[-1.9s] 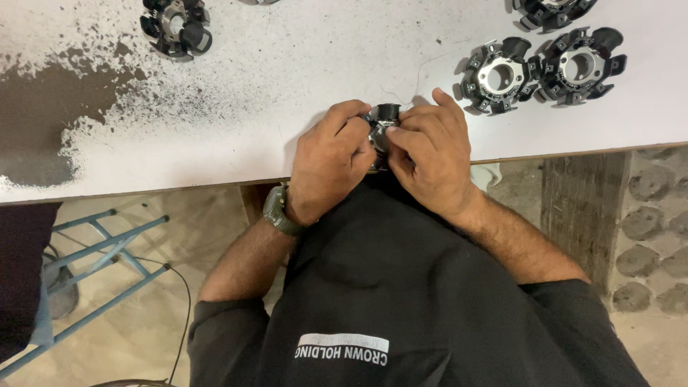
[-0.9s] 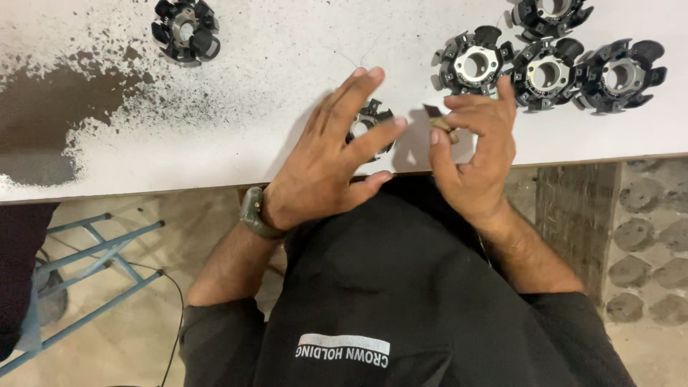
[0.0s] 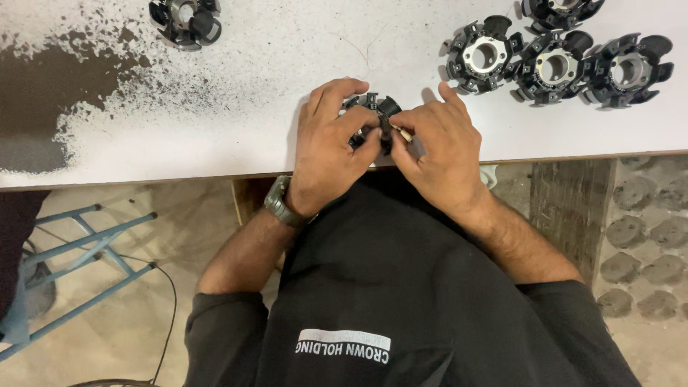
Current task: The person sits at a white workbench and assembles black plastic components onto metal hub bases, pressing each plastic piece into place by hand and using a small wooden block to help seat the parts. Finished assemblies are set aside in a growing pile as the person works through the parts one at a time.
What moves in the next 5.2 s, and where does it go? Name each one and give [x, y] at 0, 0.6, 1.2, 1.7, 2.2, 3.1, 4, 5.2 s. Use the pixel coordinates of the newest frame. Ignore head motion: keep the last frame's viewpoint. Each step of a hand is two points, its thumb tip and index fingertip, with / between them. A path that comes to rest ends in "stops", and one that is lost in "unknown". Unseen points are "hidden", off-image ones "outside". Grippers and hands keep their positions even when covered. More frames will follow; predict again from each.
small wooden-handled blade tool: [402, 132] [401, 137] [396, 134] [393, 127] [406, 128] [424, 122] [396, 137] [477, 83]
black stator with metal hub: [371, 124] [372, 124] [374, 126] [372, 125] [380, 126] [373, 128] [380, 135] [460, 88]
left hand: [373, 133]/[371, 121] [372, 127]/[367, 126] [377, 127]/[373, 122] [382, 125]/[376, 116] [384, 125]/[379, 118] [363, 122]/[353, 109] [366, 125]/[366, 112] [249, 38]/outside
right hand: [397, 131]/[398, 121] [395, 135]/[396, 127] [393, 136]/[391, 124] [388, 129]/[388, 119] [400, 130]/[398, 116] [418, 127]/[424, 120] [393, 139]/[398, 133] [471, 83]/[479, 78]

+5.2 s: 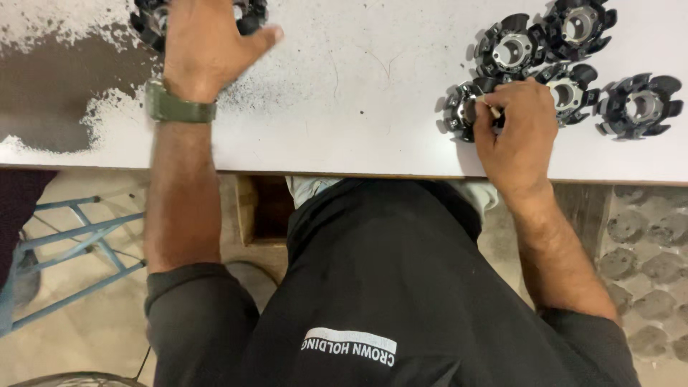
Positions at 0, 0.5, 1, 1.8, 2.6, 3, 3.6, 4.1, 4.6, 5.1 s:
small wooden-handled blade tool: [489, 105] [444, 132] [442, 145] [434, 157] [435, 153] [432, 154] [432, 155] [430, 151] [410, 141] [432, 138]
black stator with metal hub: [473, 109] [509, 94] stops
black stator with metal hub: [231, 13] [388, 136] [410, 141] [414, 134] [415, 135] [411, 135] [408, 137] [395, 135] [391, 134] [389, 136]
left hand: [279, 46]/outside [403, 166]/[377, 106] [405, 151]/[398, 143] [405, 146]/[403, 133] [407, 142]/[401, 140] [405, 141]/[402, 137] [405, 141]/[401, 138] [387, 144]/[382, 138] [387, 141]/[385, 138] [374, 136]/[363, 124]
right hand: [483, 105]/[492, 101] [446, 140]/[460, 133] [432, 143]/[444, 137] [427, 156]/[434, 146] [428, 151]/[434, 144] [426, 151]/[429, 144] [429, 155]/[430, 147] [421, 151]/[429, 144] [411, 150]/[411, 142] [423, 139]/[429, 131]

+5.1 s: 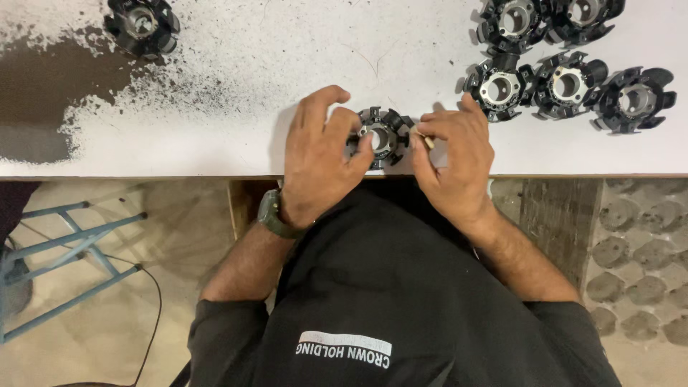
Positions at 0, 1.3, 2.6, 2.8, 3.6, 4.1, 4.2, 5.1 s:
small wooden-handled blade tool: [423, 137] [407, 138] [408, 145] [410, 155] [400, 153] [464, 130] [471, 122] [403, 125]
black stator with metal hub: [378, 138] [380, 139] [387, 145] [387, 146] [385, 145] [448, 132] [452, 124] [470, 96]
black stator with metal hub: [142, 24] [142, 24] [142, 24] [142, 24] [142, 24] [156, 17] [158, 16] [375, 128]
left hand: [364, 136]/[353, 124] [367, 140]/[368, 128] [374, 150]/[379, 135] [373, 135]/[374, 122] [367, 149]/[365, 142] [237, 44]/outside [202, 37]/outside [377, 145]/[365, 129]
right hand: [414, 137]/[420, 130] [401, 137]/[405, 128] [399, 146]/[406, 135] [398, 153]/[405, 144] [392, 150]/[397, 145] [457, 129]/[461, 125] [463, 123]/[468, 119] [399, 128]/[405, 117]

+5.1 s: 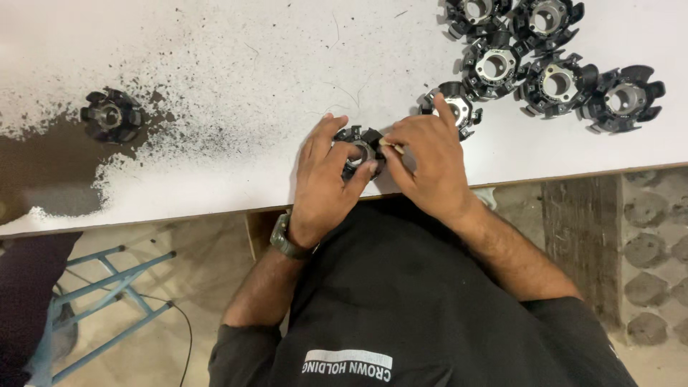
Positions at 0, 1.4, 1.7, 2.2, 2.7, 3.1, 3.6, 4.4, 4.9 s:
small wooden-handled blade tool: [391, 146] [386, 160] [387, 158] [375, 152] [387, 151] [387, 149] [386, 152] [384, 164] [373, 155]
left hand: [370, 167]/[356, 155] [366, 156]/[360, 151] [360, 156]/[355, 153] [361, 156]/[357, 153] [354, 148]/[351, 131] [347, 146]/[349, 133] [354, 156]/[353, 141] [350, 159]/[345, 150] [350, 161]/[348, 149]
right hand: [389, 150]/[391, 139] [382, 159]/[380, 150] [383, 160]/[383, 150] [384, 161]/[377, 153] [381, 150]/[380, 143] [379, 150]/[378, 143] [379, 154]/[377, 144] [379, 163]/[377, 155] [377, 162]/[371, 156]

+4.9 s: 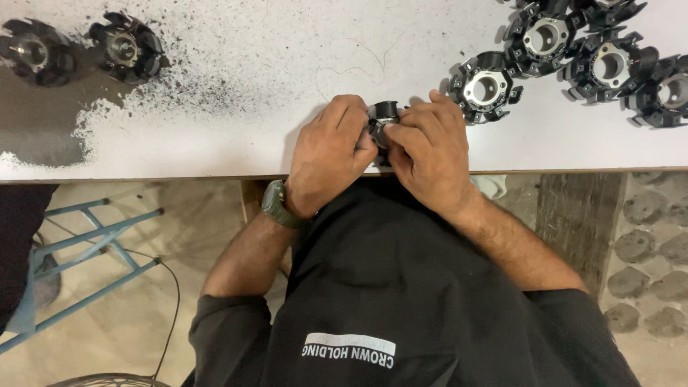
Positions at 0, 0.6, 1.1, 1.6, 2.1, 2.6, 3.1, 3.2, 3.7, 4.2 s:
small wooden-handled blade tool: [391, 127] [406, 124] [406, 128] [462, 109] [507, 46] [424, 113] [409, 137] [406, 134] [404, 138] [407, 141]
black stator with metal hub: [383, 131] [395, 135] [394, 136] [438, 115] [483, 55] [477, 66] stops
black stator with metal hub: [125, 48] [125, 48] [125, 48] [128, 37] [365, 130] [380, 123] [377, 128] stops
left hand: [365, 132]/[365, 118] [363, 146]/[365, 133] [363, 144]/[365, 134] [165, 27]/outside [339, 155]/[389, 91] [396, 140]/[388, 112] [376, 128]/[374, 117] [375, 130]/[373, 118] [379, 131]/[374, 126] [378, 130]/[373, 124]
right hand: [394, 135]/[390, 128] [409, 132]/[407, 125] [407, 132]/[405, 130] [453, 110]/[458, 104] [498, 48]/[513, 44] [422, 121]/[431, 104] [402, 134]/[403, 123] [401, 133]/[400, 124] [397, 139]/[402, 129] [399, 139]/[402, 129]

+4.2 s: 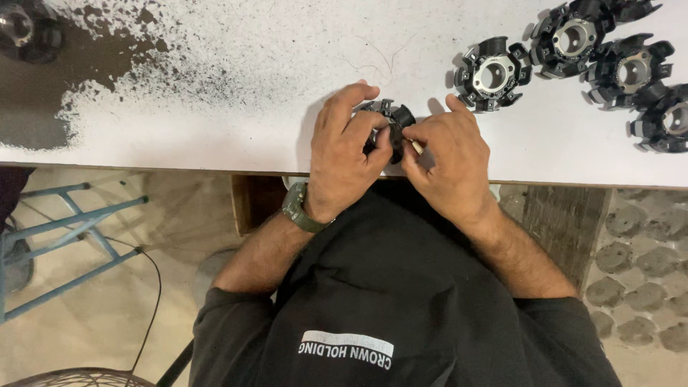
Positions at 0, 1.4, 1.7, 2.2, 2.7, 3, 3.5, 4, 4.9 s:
black stator with metal hub: [385, 130] [384, 130] [381, 132] [380, 134] [383, 138] [381, 138] [385, 143] [387, 145] [396, 149]
left hand: [385, 132]/[381, 125] [385, 130]/[377, 125] [377, 129]/[371, 105] [371, 133]/[376, 117] [372, 141]/[374, 130] [366, 136]/[370, 122] [370, 129]/[373, 109] [365, 139]/[365, 128] [377, 149]/[375, 139]

